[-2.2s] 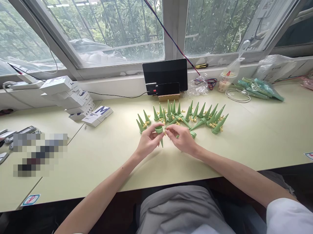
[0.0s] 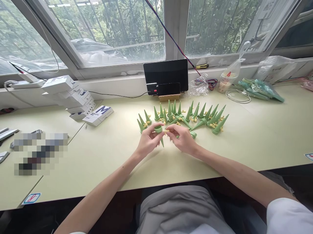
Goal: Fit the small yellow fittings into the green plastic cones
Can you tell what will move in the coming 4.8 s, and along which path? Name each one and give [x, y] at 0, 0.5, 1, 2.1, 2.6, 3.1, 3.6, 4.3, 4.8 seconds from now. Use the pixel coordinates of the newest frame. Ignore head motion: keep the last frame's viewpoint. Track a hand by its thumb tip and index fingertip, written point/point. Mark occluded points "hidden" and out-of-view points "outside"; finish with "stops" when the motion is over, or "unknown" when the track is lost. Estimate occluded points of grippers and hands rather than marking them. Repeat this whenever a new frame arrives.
right hand: [166, 132]/[166, 133] [168, 129]/[171, 140] [166, 133]/[166, 133] [167, 132]/[167, 136] [166, 133]/[165, 133] [167, 131]/[168, 139] [166, 134]/[165, 133] stops

